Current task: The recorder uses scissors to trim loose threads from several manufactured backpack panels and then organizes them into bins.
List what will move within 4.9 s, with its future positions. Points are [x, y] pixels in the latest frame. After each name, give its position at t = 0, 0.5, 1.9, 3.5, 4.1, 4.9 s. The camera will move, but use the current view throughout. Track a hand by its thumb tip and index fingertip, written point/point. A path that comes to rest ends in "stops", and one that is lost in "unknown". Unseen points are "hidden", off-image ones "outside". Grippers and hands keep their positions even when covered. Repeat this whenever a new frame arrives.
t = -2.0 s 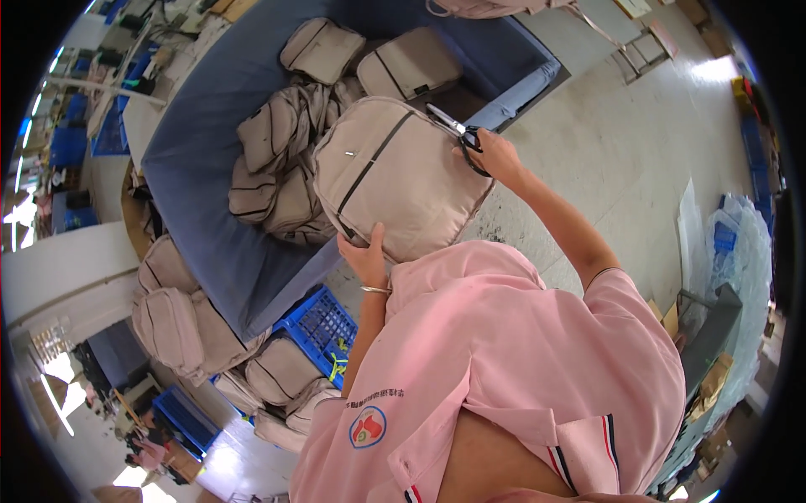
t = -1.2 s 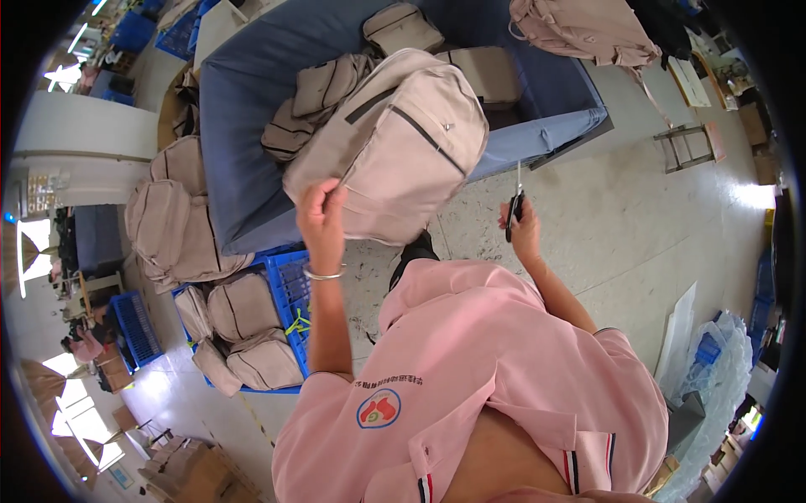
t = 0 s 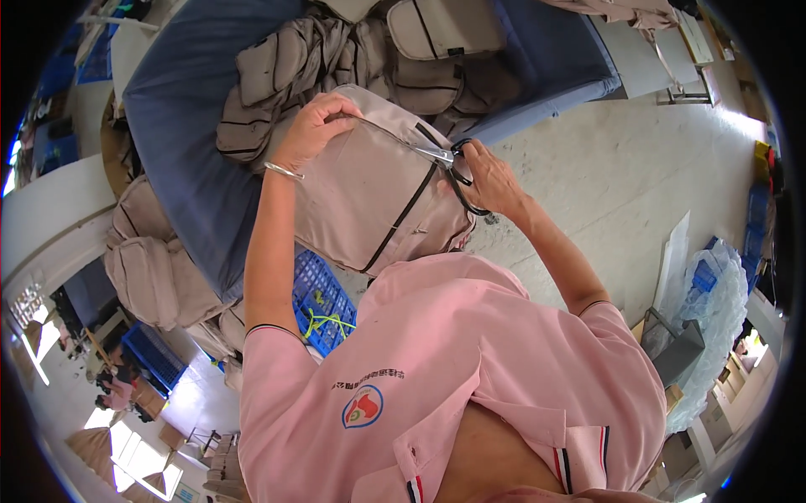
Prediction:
black-handled scissors: [450, 158] [449, 162] [476, 168] [505, 201] [502, 220] [493, 197]
beige zippered backpack panel: [375, 185] [380, 183] [368, 195] [379, 227] [378, 212] [242, 386]
left hand: [352, 124]/[358, 118] [359, 124]/[364, 119] [377, 247]/[364, 238] [347, 288]/[359, 265] [396, 283]/[391, 268] [273, 388]/[275, 385]
right hand: [442, 184]/[471, 163] [442, 184]/[467, 160] [461, 166]/[471, 178] [488, 201]/[489, 207] [492, 200]/[492, 210] [482, 187]/[479, 204]

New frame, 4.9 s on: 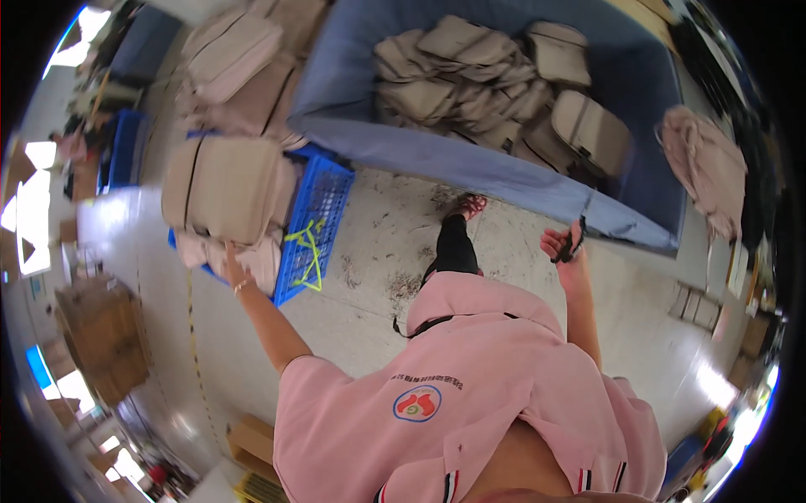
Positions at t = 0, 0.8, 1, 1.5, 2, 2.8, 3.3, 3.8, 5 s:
black-handled scissors: [577, 234] [630, 199] [626, 207] [622, 206] [636, 200] [630, 246] [621, 223] [616, 219] [605, 301]
beige zippered backpack panel: [229, 189] hidden hidden hidden hidden [249, 188] stops
beige zippered backpack panel: [591, 132] [591, 132] [591, 132] [591, 117] [602, 95] [596, 197] [576, 191] [571, 188] [577, 193]
left hand: [224, 245]/[223, 247] [540, 136]/[535, 141] [563, 155]/[555, 161] [575, 120]/[572, 123] [541, 65]/[548, 65] [525, 205]/[513, 186] [523, 205]/[512, 185] [519, 205]/[509, 187] [506, 234]/[502, 234]
right hand: [576, 221]/[561, 233] [618, 199]/[630, 205] [615, 206]/[627, 210] [608, 199]/[622, 207] [626, 198]/[631, 207] [622, 243]/[622, 247] [613, 226]/[619, 238] [609, 220]/[615, 238] [598, 300]/[601, 312]

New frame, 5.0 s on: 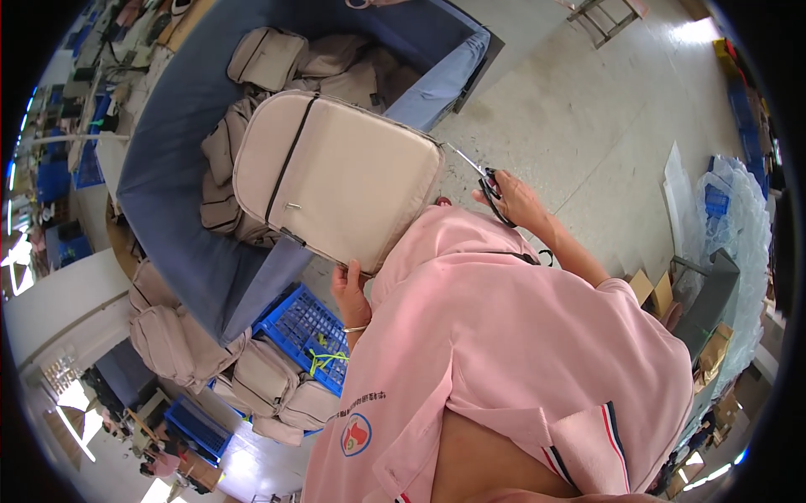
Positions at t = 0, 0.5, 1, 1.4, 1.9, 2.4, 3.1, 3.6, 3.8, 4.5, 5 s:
black-handled scissors: [486, 180] [463, 169] [425, 98] [404, 109] [460, 137] [337, 148] [316, 165] [317, 148] [319, 141] [414, 72] [448, 143]
beige zippered backpack panel: [340, 180] [338, 182] [338, 178] [332, 173] [312, 191] [295, 220] [272, 222] [286, 205] [302, 199] [209, 212] [338, 176]
left hand: [352, 262]/[354, 261] [351, 263]/[354, 259] [374, 266]/[355, 252] [344, 274]/[333, 265] [219, 238]/[225, 229] [228, 188]/[233, 185] [229, 189]/[238, 186] [213, 184]/[226, 178] [240, 186]/[257, 184] [163, 219]/[168, 222] [404, 218]/[399, 218]
right hand: [474, 194]/[498, 188] [453, 185]/[480, 179] [409, 121]/[438, 115] [399, 132]/[413, 124] [449, 152]/[462, 146] [347, 169]/[356, 132] [322, 190]/[337, 160] [314, 168]/[339, 144] [314, 161]/[342, 141] [392, 80]/[399, 91] [431, 150]/[451, 160]

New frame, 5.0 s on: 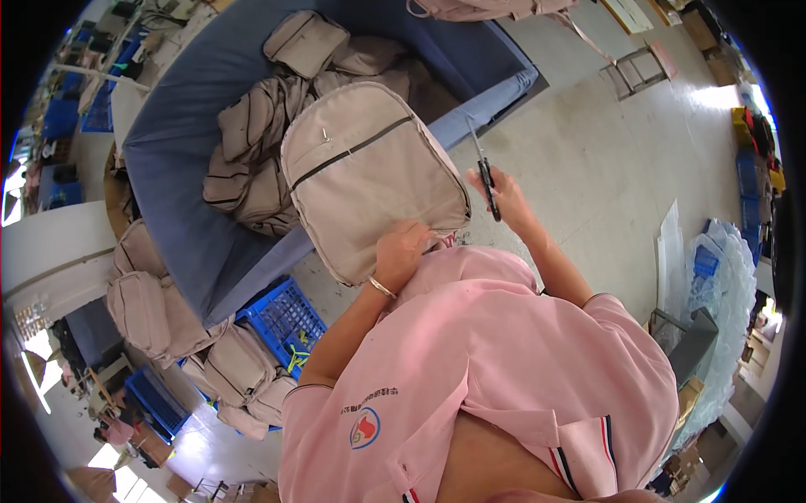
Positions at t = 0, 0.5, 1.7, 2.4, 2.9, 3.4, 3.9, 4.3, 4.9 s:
black-handled scissors: [485, 171] [449, 163] [451, 153] [433, 146] [374, 125] [361, 132] [363, 140] [360, 139] [344, 141]
beige zippered backpack panel: [374, 180] [375, 185] [364, 180] [316, 198] [325, 199] [324, 197] [319, 196] [320, 197] [311, 200]
left hand: [431, 235]/[425, 234] [442, 242]/[435, 242] [321, 255]/[327, 249] [245, 148]/[244, 146] [263, 146]/[262, 143] [265, 147]/[264, 144] [266, 148]/[265, 145] [270, 150]/[269, 148] [270, 147]/[273, 145]
right hand: [470, 174]/[482, 187] [433, 182]/[469, 173] [441, 168]/[451, 172] [429, 163]/[443, 153] [382, 143]/[392, 117] [369, 151]/[378, 125] [366, 158]/[379, 137] [361, 158]/[374, 132] [347, 161]/[361, 134]

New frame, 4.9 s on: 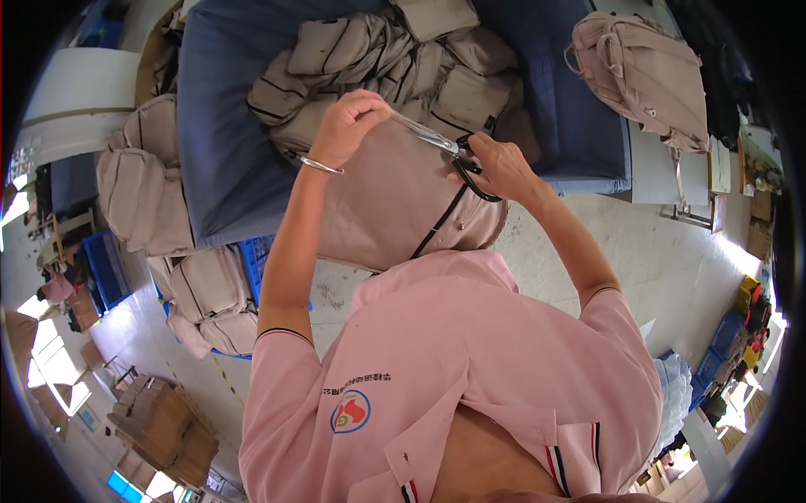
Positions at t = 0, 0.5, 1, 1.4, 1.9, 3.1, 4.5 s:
black-handled scissors: [460, 153] [480, 158] [458, 148] [458, 141] [429, 121] [441, 123] [498, 188]
beige zippered backpack panel: [401, 195] [389, 179] [386, 179] [387, 181] [393, 179] [369, 181] [173, 286]
left hand: [387, 115]/[389, 113] [313, 213]/[282, 202] [367, 242]/[362, 237] [385, 238]/[381, 234] [384, 238]/[387, 236] [352, 246]/[362, 249] [204, 233]/[194, 241]
right hand: [453, 176]/[478, 156] [468, 173]/[493, 162] [453, 168]/[479, 154] [441, 157]/[469, 148] [414, 139]/[451, 128] [431, 111]/[421, 116] [478, 194]/[497, 207]

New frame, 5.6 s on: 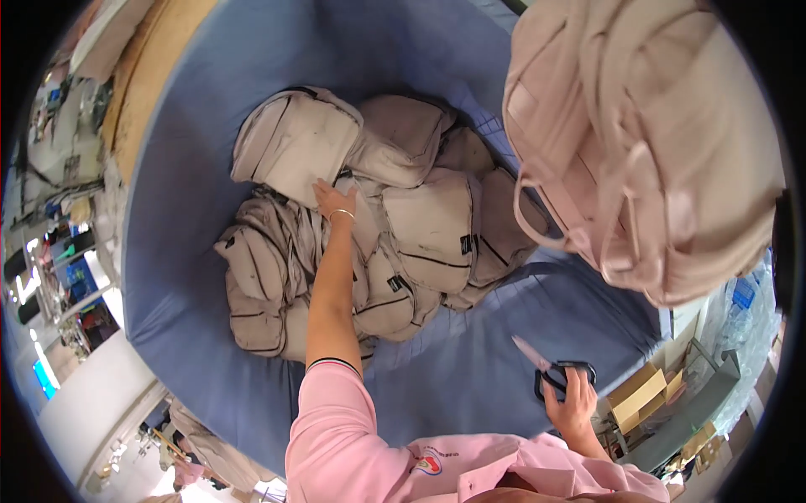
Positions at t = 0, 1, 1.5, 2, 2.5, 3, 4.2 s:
black-handled scissors: [550, 371] [536, 348] [545, 354] [549, 360] [540, 353] [564, 429] [538, 467]
beige zippered backpack panel: [297, 145] [297, 145] [297, 145] [295, 140] [358, 354] outside outside
left hand: [354, 187]/[317, 179] [350, 281]/[343, 276] [355, 203]/[323, 191] [327, 176]/[325, 172] [312, 326]/[304, 325] [452, 497]/[444, 493] [454, 449]/[452, 436]
right hand: [549, 383]/[566, 364] [537, 370]/[558, 352] [544, 377]/[563, 359] [544, 379]/[564, 361] [537, 372]/[559, 354] [552, 443]/[551, 422] [519, 476]/[528, 467]

